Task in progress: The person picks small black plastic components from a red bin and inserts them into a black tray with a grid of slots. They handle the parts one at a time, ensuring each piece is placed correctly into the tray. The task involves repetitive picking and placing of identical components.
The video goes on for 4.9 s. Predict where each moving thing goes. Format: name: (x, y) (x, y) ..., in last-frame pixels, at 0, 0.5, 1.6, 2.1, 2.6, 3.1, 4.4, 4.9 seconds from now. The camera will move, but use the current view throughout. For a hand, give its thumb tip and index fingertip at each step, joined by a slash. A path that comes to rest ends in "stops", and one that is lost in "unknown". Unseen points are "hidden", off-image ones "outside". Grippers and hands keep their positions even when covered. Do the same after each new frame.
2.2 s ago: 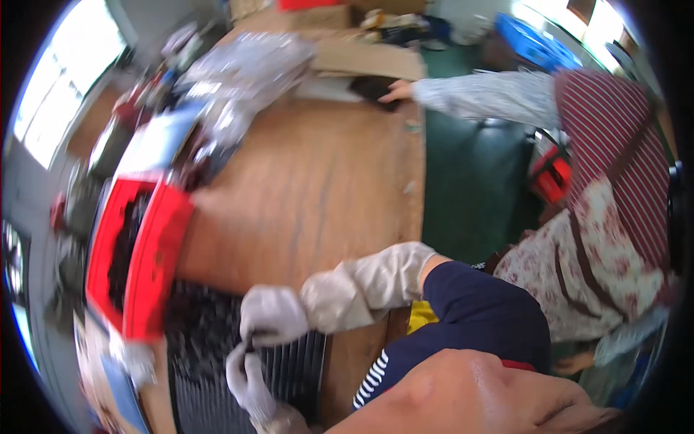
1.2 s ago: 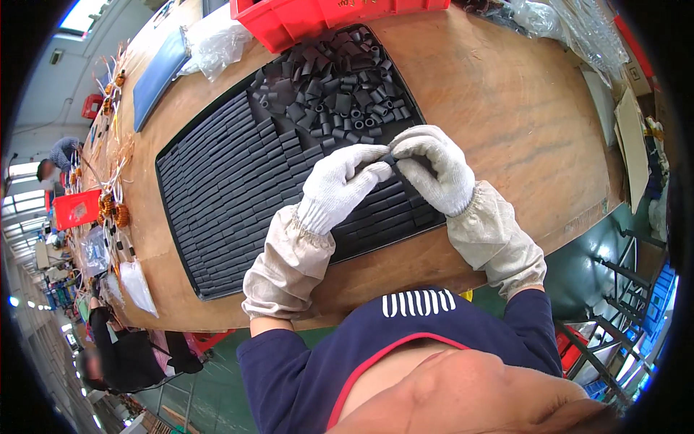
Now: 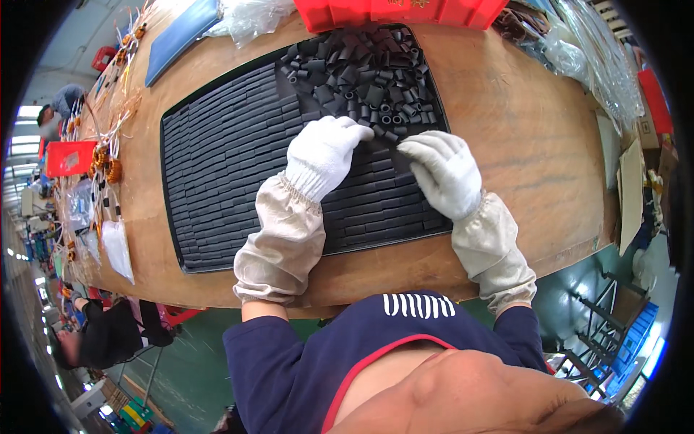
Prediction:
small black plastic tube: hidden hidden (379, 123) (375, 123) (369, 140) (389, 137) hidden hidden
small black plastic tube: hidden hidden (405, 126) (409, 126) (396, 139) (399, 135) hidden hidden
left hand: (349, 142)/(364, 137) (349, 140)/(365, 133) (374, 134)/(378, 119) (371, 133)/(372, 120) (382, 148)/(382, 130) (390, 145)/(394, 135) (277, 93)/(272, 82) (280, 99)/(283, 87)
right hand: (417, 162)/(406, 146) (430, 125)/(427, 103) (415, 131)/(412, 121) (411, 136)/(411, 121) (402, 146)/(399, 133) (405, 145)/(407, 132) (406, 128)/(404, 115) (402, 129)/(401, 117)

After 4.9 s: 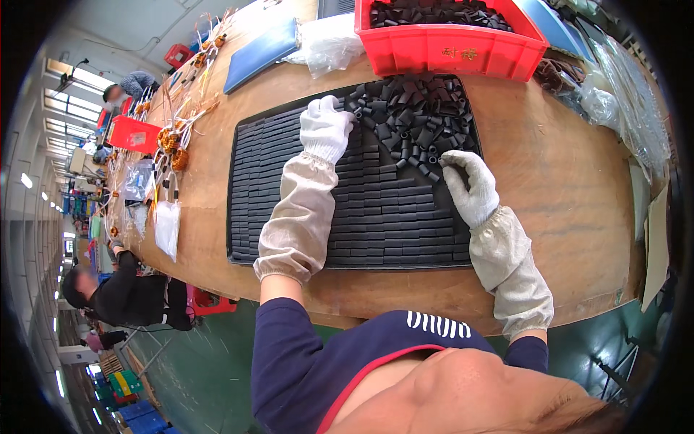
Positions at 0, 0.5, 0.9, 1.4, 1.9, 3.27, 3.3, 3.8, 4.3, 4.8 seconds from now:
small black plastic tube: hidden hidden hidden hidden (426, 149) (453, 189) (455, 190) (448, 190) hidden hidden
small black plastic tube: hidden hidden hidden hidden hidden (473, 182) (472, 184) (456, 189) hidden hidden
left hand: (345, 129)/(349, 119) (361, 115)/(350, 110) (416, 150)/(411, 146) (415, 122)/(410, 109) (424, 154)/(423, 146) (446, 195)/(450, 188) (445, 196)/(449, 189) (447, 195)/(450, 188) (442, 212)/(444, 198) (427, 159)/(453, 168)
right hand: (446, 169)/(445, 158) (449, 167)/(448, 156) (438, 183)/(445, 158) (453, 166)/(456, 154) (451, 177)/(456, 165) (473, 191)/(479, 174) (474, 190)/(481, 174) (461, 194)/(460, 185) (476, 176)/(473, 171) (455, 196)/(460, 175)

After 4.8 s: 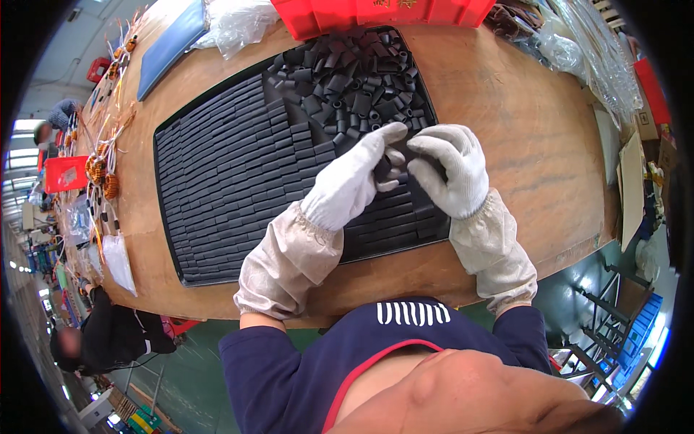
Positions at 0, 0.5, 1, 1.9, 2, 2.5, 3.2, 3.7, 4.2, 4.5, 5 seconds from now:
left hand: (369, 131)/(401, 133) (406, 172)/(412, 159) (424, 203)/(431, 193) (402, 189)/(408, 152) (403, 174)/(400, 132) (396, 243)/(418, 222) (409, 276)/(425, 264) (406, 272)/(423, 260) (402, 264)/(405, 251) (399, 243)/(410, 231) (416, 265)/(431, 255)
right hand: (409, 167)/(413, 144) (417, 174)/(412, 160) (433, 133)/(431, 114) (465, 134)/(474, 87) (456, 154)/(472, 92) (438, 223)/(421, 162) (486, 202)/(418, 187) (482, 234)/(413, 196) (410, 317)/(398, 243) (490, 200)/(430, 172) (419, 324)/(388, 298)

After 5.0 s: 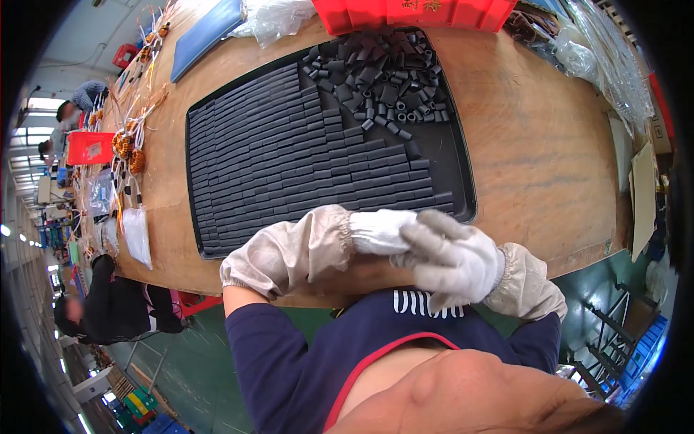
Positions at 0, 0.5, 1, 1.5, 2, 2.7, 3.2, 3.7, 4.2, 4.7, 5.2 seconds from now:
small black plastic tube: hidden hidden hidden hidden (374, 103) (399, 112) (406, 132) hidden hidden hidden hidden
left hand: (432, 246)/(447, 240) (431, 215)/(425, 208) (393, 119)/(404, 110) (416, 139)/(423, 126) (378, 104)/(387, 104) (396, 122)/(396, 113) (405, 143)/(404, 133) (400, 120)/(427, 148) (416, 151)/(419, 132) (417, 150)/(421, 130) (413, 161)/(415, 140)
right hand: (432, 305)/(405, 271) (485, 168)/(432, 165) (423, 150)/(422, 134) (436, 143)/(434, 133) (422, 151)/(423, 142) (410, 144)/(410, 131) (432, 139)/(425, 122) (432, 148)/(428, 136) (436, 138)/(433, 117) (434, 139)/(435, 120) (444, 133)/(440, 122)

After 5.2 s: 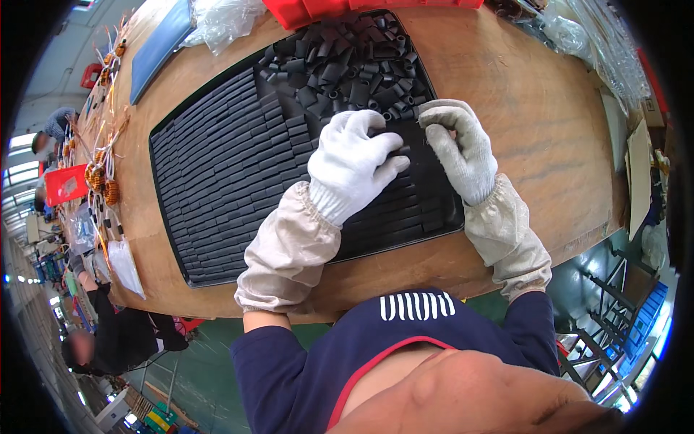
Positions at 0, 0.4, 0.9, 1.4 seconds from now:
left hand: (395, 165)/(395, 141) (388, 164)/(390, 151) (341, 119)/(337, 109) (361, 114)/(357, 85)
right hand: (428, 133)/(423, 121) (435, 120)/(433, 106) (429, 130)/(425, 108) (426, 131)/(424, 110)

